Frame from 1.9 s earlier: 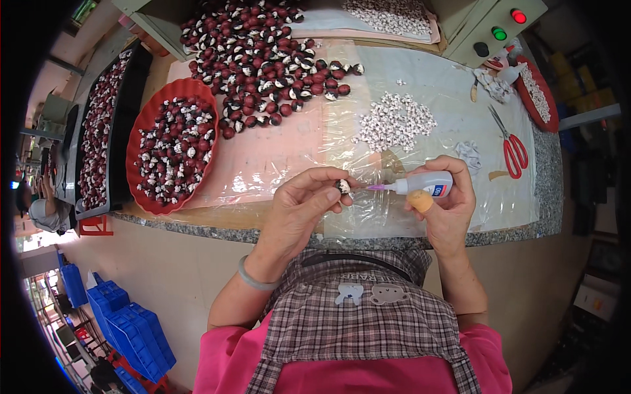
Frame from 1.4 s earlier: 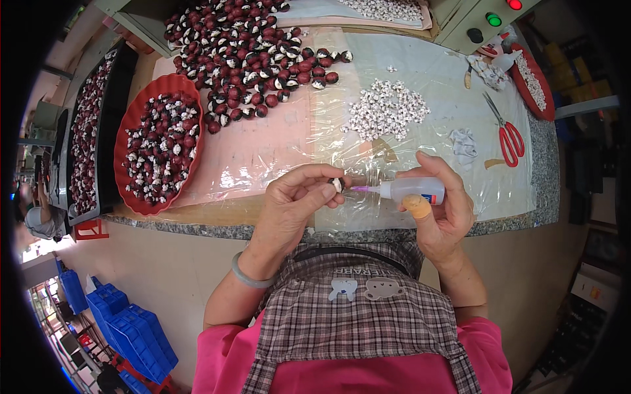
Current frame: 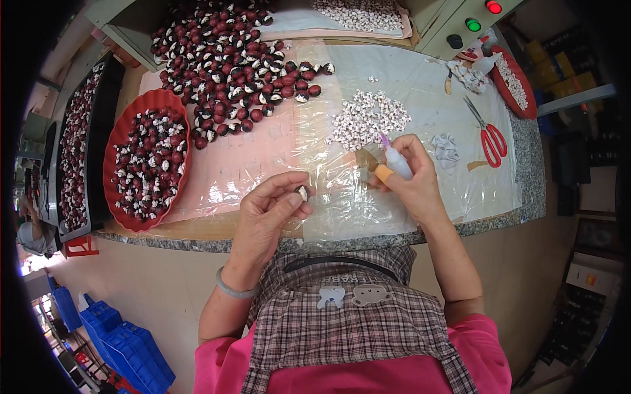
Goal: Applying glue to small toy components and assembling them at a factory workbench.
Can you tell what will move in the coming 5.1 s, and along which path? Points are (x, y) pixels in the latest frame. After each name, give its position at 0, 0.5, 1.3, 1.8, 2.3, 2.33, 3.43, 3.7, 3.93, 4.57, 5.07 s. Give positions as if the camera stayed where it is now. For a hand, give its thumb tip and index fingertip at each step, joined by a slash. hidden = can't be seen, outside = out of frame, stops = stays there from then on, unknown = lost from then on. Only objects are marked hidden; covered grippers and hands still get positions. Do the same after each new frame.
glue bottle with purple nozzle: (397, 163) (382, 145) (399, 164) (392, 176) (380, 191) (381, 192) (387, 192) (388, 195) (391, 190) (398, 180) (396, 194)
maroon, black and white toy body: (302, 193) (306, 193) (305, 192) (307, 191) (334, 203) (334, 203) (234, 160) (241, 160) (248, 161) hidden hidden
maroon, black and white toy body: (246, 125) (246, 125) (246, 125) (246, 125) (246, 125) (246, 125) (246, 125) (259, 138) (271, 150) (318, 191) (323, 195)
tiny white toy part: hidden hidden (373, 171) (370, 174) (346, 198) (346, 198) hidden hidden hidden hidden hidden
left hand: (297, 196)/(303, 178) (300, 196)/(308, 178) (300, 195)/(308, 178) (304, 197)/(310, 178) (331, 209)/(336, 189) (331, 209)/(335, 189) (251, 153)/(252, 137) (245, 136)/(249, 121) (269, 160)/(274, 137) (314, 197)/(324, 177) (316, 196)/(328, 180)
right hand: (380, 166)/(389, 156) (376, 148)/(377, 133) (384, 171)/(382, 155) (379, 181)/(381, 169) (355, 200)/(353, 194) (355, 200)/(353, 194) (361, 202)/(356, 185) (362, 204)/(358, 187) (372, 197)/(375, 172) (390, 184)/(398, 154) (395, 197)/(404, 152)

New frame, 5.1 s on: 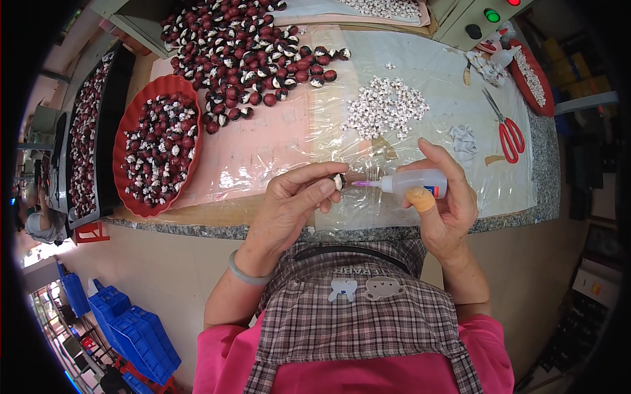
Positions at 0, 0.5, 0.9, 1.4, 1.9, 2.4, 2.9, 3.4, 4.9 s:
glue bottle with purple nozzle: (413, 184) (407, 185) (441, 154) (421, 143) (410, 139) (406, 174) (396, 186) (392, 183) (417, 172)
maroon, black and white toy body: (337, 182) (334, 181) (332, 180) (332, 179) (331, 178) (349, 185) (352, 189) (340, 177) (307, 196)
maroon, black and white toy body: (269, 99) (269, 99) (269, 99) (269, 99) (269, 99) (269, 99) (269, 99) (269, 99) (330, 173)
tiny white toy part: hidden hidden hidden hidden hidden (365, 181) (359, 190) (349, 177) hidden
right hand: (412, 187)/(422, 140) (396, 193)/(411, 147) (430, 165)/(442, 125) (409, 145)/(416, 131) (408, 146)/(408, 133) (374, 182)/(371, 178) (368, 191)/(367, 188) (362, 186)/(359, 169) (407, 174)/(413, 149)

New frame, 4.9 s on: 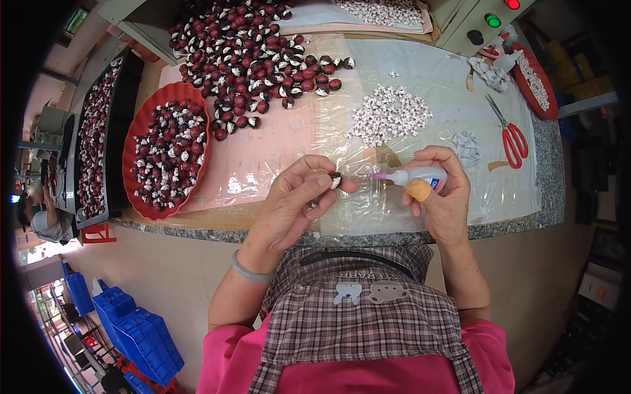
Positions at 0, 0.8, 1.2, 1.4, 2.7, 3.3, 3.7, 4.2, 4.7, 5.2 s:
glue bottle with purple nozzle: (419, 178) (425, 191) (421, 192) (420, 192) (407, 151) (385, 146) (390, 154) (407, 155) (396, 182) (387, 194)
maroon, black and white toy body: (313, 202) hidden hidden hidden (319, 209) (317, 213) (315, 211) (325, 201) (335, 192) hidden
maroon, black and white toy body: (334, 180) (352, 189) (353, 190) (352, 190) (338, 185) (336, 188) (332, 186) (343, 184) (351, 188) (350, 188)
tiny white toy part: hidden hidden hidden hidden hidden hidden hidden (376, 166) (362, 186) (355, 187)
left hand: (326, 174)/(339, 166) (344, 189)/(354, 176) (346, 191)/(355, 178) (346, 192)/(355, 179) (330, 187)/(343, 173) (327, 186)/(344, 177) (324, 183)/(341, 172) (343, 190)/(350, 173) (352, 200)/(356, 178) (350, 195)/(355, 175)
right hand: (409, 181)/(416, 156) (422, 193)/(431, 153) (419, 193)/(427, 155) (413, 195)/(422, 159) (395, 154)/(401, 140) (378, 155)/(385, 139) (380, 158)/(385, 146) (384, 165)/(383, 161) (372, 188)/(372, 182) (361, 192)/(364, 190)

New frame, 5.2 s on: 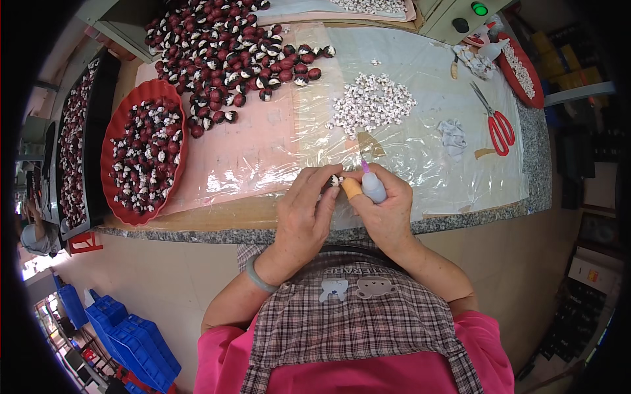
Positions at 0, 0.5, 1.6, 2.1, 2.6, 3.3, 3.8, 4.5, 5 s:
glue bottle with purple nozzle: (373, 186) (397, 175) (393, 169) (408, 171) (403, 180) (404, 180) (412, 144) (363, 138) (394, 147)
maroon, black and white toy body: (333, 181) (221, 148) hidden hidden hidden hidden hidden hidden hidden
maroon, black and white toy body: (231, 116) (231, 116) (287, 155) (323, 181) (326, 182) (327, 182) (316, 178) (315, 178) (326, 179)
left hand: (334, 188)/(339, 167) (220, 155)/(219, 134) (285, 163)/(295, 146) (317, 187)/(326, 165) (322, 187)/(331, 167) (323, 188)/(332, 168) (311, 185)/(320, 165) (310, 183)/(319, 164) (324, 188)/(330, 165)
right hand: (345, 185)/(348, 182) (365, 178)/(364, 162) (390, 173)/(392, 152) (402, 174)/(410, 140) (400, 184)/(410, 138) (400, 184)/(408, 143) (396, 149)/(403, 126) (355, 144)/(362, 131) (369, 156)/(364, 157)

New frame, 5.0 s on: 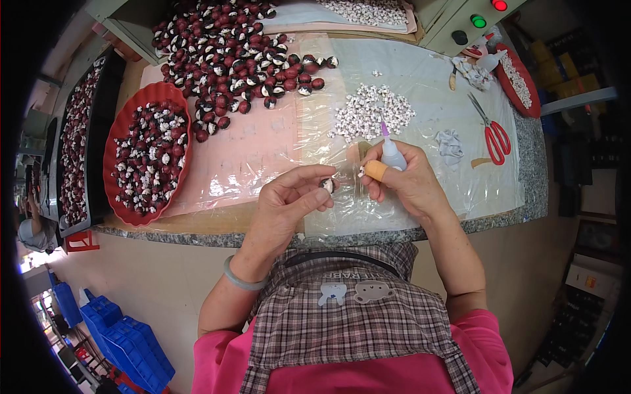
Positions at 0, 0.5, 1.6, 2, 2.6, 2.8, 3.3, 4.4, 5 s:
glue bottle with purple nozzle: (392, 156) (385, 186) (396, 188) (393, 193) (396, 181) (405, 174) (407, 185) (425, 159) (377, 138)
maroon, black and white toy body: (327, 185) (337, 190) (267, 146) (276, 167) (292, 202) hidden hidden (300, 208) (299, 209)
maroon, black and white toy body: hidden hidden hidden hidden (318, 175) (328, 183) (329, 184) (321, 182) (319, 184)
tiny white toy part: (361, 171) (348, 188) hidden hidden hidden hidden hidden hidden hidden
left hand: (325, 194)/(331, 172) (337, 199)/(340, 177) (284, 150)/(288, 131) (271, 107)/(262, 97) (309, 175)/(319, 158) (319, 187)/(329, 166) (321, 189)/(331, 170) (313, 185)/(324, 168) (311, 185)/(321, 171)
right hand: (369, 164)/(364, 165) (357, 191)/(356, 184) (366, 192)/(364, 177) (366, 194)/(364, 180) (383, 189)/(389, 158) (392, 184)/(402, 149) (407, 188)/(415, 147) (417, 167)/(429, 147) (367, 143)/(380, 133)

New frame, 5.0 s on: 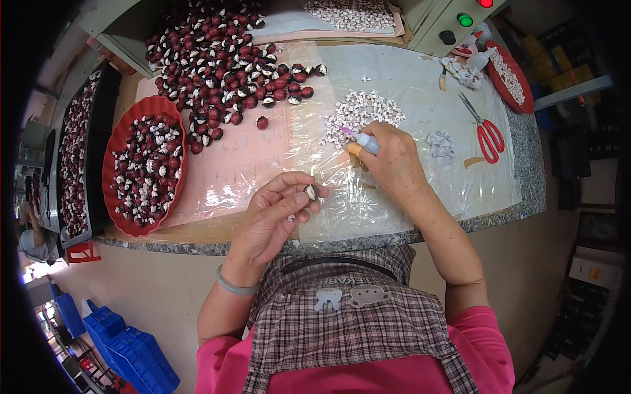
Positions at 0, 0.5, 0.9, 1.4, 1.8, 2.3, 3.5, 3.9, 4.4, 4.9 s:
glue bottle with purple nozzle: (367, 143) (373, 146) (386, 168) (374, 192) (370, 209) (387, 192) (398, 175) (399, 177) (393, 190) (387, 192)
maroon, black and white toy body: (311, 192) (311, 193) (322, 192) (332, 199) (332, 200) (232, 152) (295, 185) (293, 188) (301, 192) (303, 194)
maroon, black and white toy body: (262, 123) (262, 123) (262, 123) (262, 123) (262, 123) (262, 123) (315, 184) (316, 187) (321, 189) (322, 191)
tiny white toy part: hidden hidden (352, 183) (339, 199) (336, 199) hidden (286, 184) (290, 187) (295, 192) (298, 194)
left hand: (303, 193)/(312, 179) (305, 195)/(315, 178) (321, 196)/(328, 175) (332, 206)/(339, 189) (331, 207)/(336, 191) (255, 143)/(253, 135) (312, 189)/(320, 169) (311, 188)/(323, 172) (319, 190)/(331, 177) (321, 191)/(332, 179)
right hand: (358, 148)/(370, 138) (367, 153)/(369, 139) (360, 182)/(357, 178) (352, 204)/(347, 196) (342, 202)/(346, 197) (355, 198)/(353, 181) (381, 188)/(398, 154) (384, 188)/(400, 145) (391, 192)/(399, 152) (377, 197)/(391, 157)

